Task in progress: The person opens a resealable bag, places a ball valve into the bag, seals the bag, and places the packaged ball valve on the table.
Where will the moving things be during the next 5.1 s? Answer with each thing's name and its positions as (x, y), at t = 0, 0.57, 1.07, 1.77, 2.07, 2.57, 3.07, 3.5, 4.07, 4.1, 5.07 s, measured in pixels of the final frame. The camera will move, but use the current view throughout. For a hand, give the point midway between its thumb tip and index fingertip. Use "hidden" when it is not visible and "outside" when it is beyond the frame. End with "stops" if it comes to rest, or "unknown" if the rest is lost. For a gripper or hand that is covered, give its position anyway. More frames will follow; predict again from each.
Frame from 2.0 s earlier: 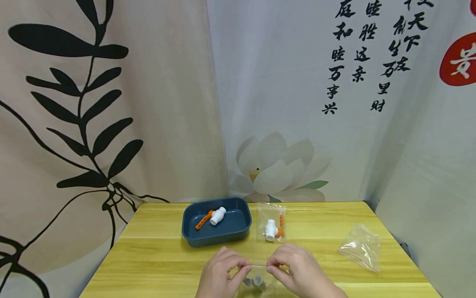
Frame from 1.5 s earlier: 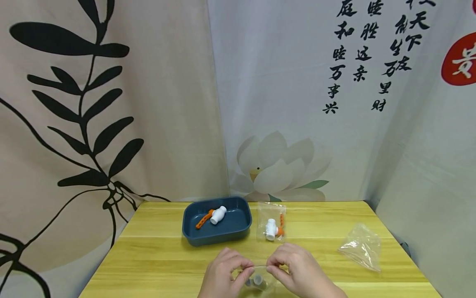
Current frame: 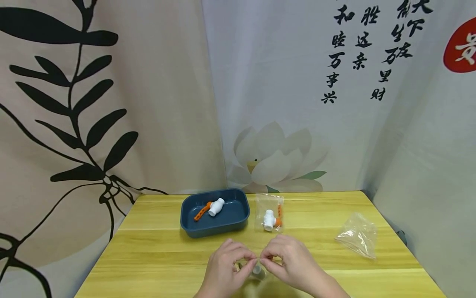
left hand: (253, 260) (251, 259) (244, 257) (241, 257) (240, 257) (240, 254) (239, 255) (239, 256) (248, 261) (248, 262) (239, 256)
right hand: (255, 261) (257, 261) (266, 259) (268, 258) (266, 259) (266, 256) (263, 262) stops

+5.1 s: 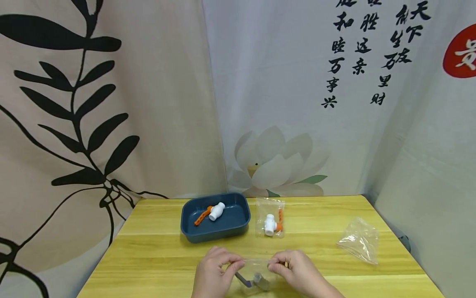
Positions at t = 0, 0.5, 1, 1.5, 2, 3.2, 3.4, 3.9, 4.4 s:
clear resealable bag with metal ball valve: (255, 276) (254, 276) (255, 277) (257, 276) (258, 275) (265, 270) (267, 269) (272, 267) (278, 263)
left hand: (240, 261) (233, 261) (233, 261) (227, 260) (230, 269) (233, 277) stops
right hand: (264, 268) (261, 269) (261, 270) (263, 270) (264, 271) (271, 265) (273, 264) (278, 261) (283, 257)

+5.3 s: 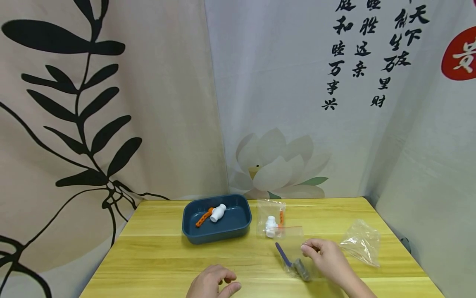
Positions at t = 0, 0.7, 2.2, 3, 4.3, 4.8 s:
clear resealable bag with metal ball valve: (292, 255) (302, 250) (304, 235) (302, 224) stops
left hand: (235, 281) (235, 283) (239, 292) (239, 292) (239, 293) (240, 289)
right hand: (297, 248) (308, 243) (309, 228) (306, 218) (311, 217) (311, 218)

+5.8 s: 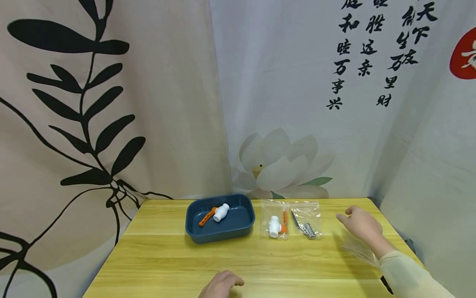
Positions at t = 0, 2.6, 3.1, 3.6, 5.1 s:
empty clear resealable bag: (361, 251) (361, 251) (310, 268) (314, 269) (317, 275)
right hand: (337, 213) (303, 249) (285, 255) (291, 258) (290, 261)

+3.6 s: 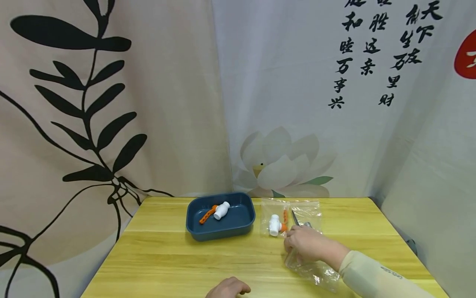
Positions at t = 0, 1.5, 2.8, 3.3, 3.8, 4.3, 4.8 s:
empty clear resealable bag: (313, 268) (315, 273) (284, 266) (277, 277) (270, 276) stops
right hand: (291, 256) (290, 260) (275, 254) (267, 265) (267, 265) (269, 266) (271, 275)

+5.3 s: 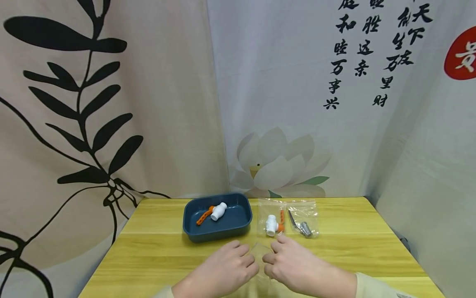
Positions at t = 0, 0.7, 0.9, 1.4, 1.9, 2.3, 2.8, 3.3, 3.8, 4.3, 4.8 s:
left hand: (247, 268) (248, 278) (248, 278) (251, 277) (247, 274) (247, 282) (245, 290) (246, 291) (245, 290) (247, 286) (248, 285)
right hand: (269, 270) (265, 271) (263, 271) (265, 282) (269, 283) (274, 285) (275, 288) (275, 289) (274, 290) (262, 280) (268, 261)

